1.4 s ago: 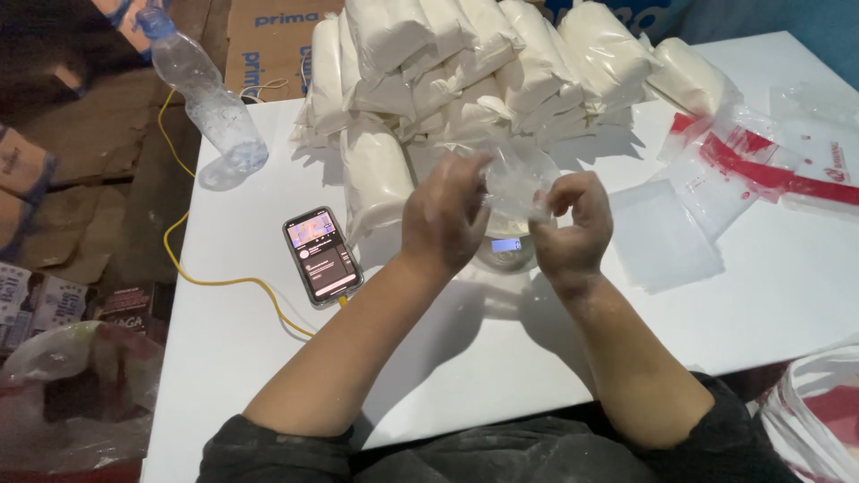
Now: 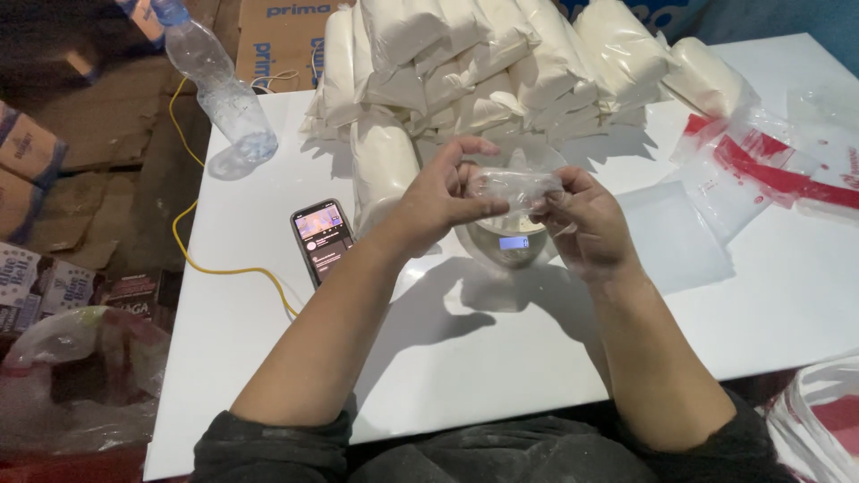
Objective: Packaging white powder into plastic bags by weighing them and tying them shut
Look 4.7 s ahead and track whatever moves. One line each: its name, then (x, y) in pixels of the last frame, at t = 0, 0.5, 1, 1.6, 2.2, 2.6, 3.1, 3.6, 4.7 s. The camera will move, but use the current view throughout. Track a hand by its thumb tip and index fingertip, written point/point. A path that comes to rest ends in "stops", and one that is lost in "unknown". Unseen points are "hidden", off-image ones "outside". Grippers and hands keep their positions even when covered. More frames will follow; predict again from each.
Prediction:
clear empty plastic bag: (513, 188) (535, 169) (519, 186) (525, 186) (406, 176) (268, 191) (266, 202) (278, 203) (279, 199)
left hand: (502, 210)/(491, 152) (496, 210)/(507, 167) (491, 213)/(500, 168) (501, 204)/(510, 178) (378, 196)/(377, 160) (240, 201)/(219, 176) (240, 204)/(229, 186) (252, 207)/(244, 188) (255, 211)/(248, 189)
right hand: (547, 196)/(551, 181) (578, 168)/(586, 164) (549, 184)/(546, 179) (542, 184)/(551, 173) (437, 176)/(440, 146) (313, 200)/(272, 148) (296, 208)/(263, 166) (304, 213)/(279, 170) (305, 208)/(282, 163)

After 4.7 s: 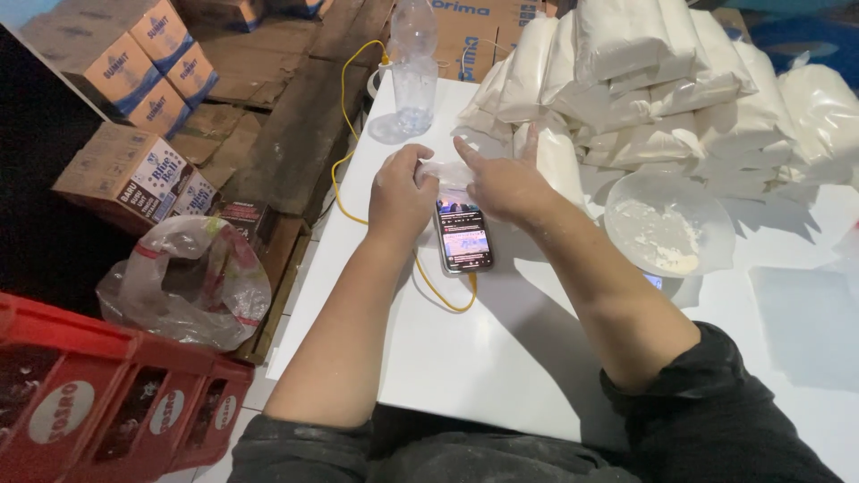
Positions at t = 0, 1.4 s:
right hand: (472, 188)/(461, 142) (459, 159)/(454, 133)

